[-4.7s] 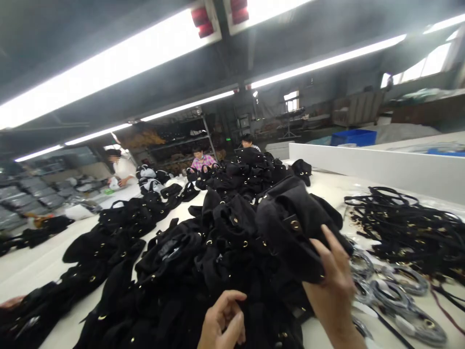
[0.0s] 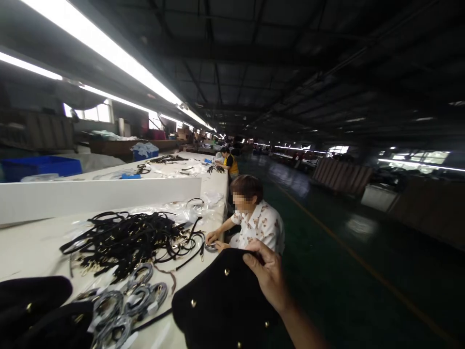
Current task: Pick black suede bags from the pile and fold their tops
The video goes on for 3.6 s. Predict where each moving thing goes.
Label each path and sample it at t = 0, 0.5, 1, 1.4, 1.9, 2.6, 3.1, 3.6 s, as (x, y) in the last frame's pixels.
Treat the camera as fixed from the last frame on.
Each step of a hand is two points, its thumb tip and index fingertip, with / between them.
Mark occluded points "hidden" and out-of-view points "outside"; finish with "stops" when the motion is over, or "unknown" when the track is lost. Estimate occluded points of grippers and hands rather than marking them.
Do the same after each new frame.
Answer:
black suede bag with gold studs and ring: (222, 302) outside outside outside outside outside outside outside

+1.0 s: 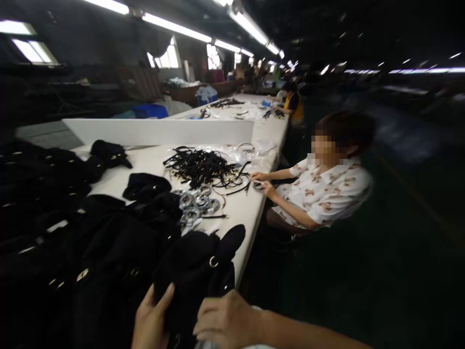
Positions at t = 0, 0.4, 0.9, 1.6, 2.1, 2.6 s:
black suede bag with gold studs and ring: (195, 276) (197, 278) (222, 283) (232, 275) (226, 277) (218, 276)
left hand: (177, 283)/(170, 275) (168, 275)/(163, 264) (195, 280)/(192, 274) (227, 290)/(219, 272) (207, 286)/(209, 275) (195, 298)/(202, 279)
right hand: (195, 345)/(197, 343) (252, 230)/(249, 228) (253, 264)/(251, 266) (240, 274)/(234, 273) (232, 267)/(231, 248) (232, 242)/(222, 240)

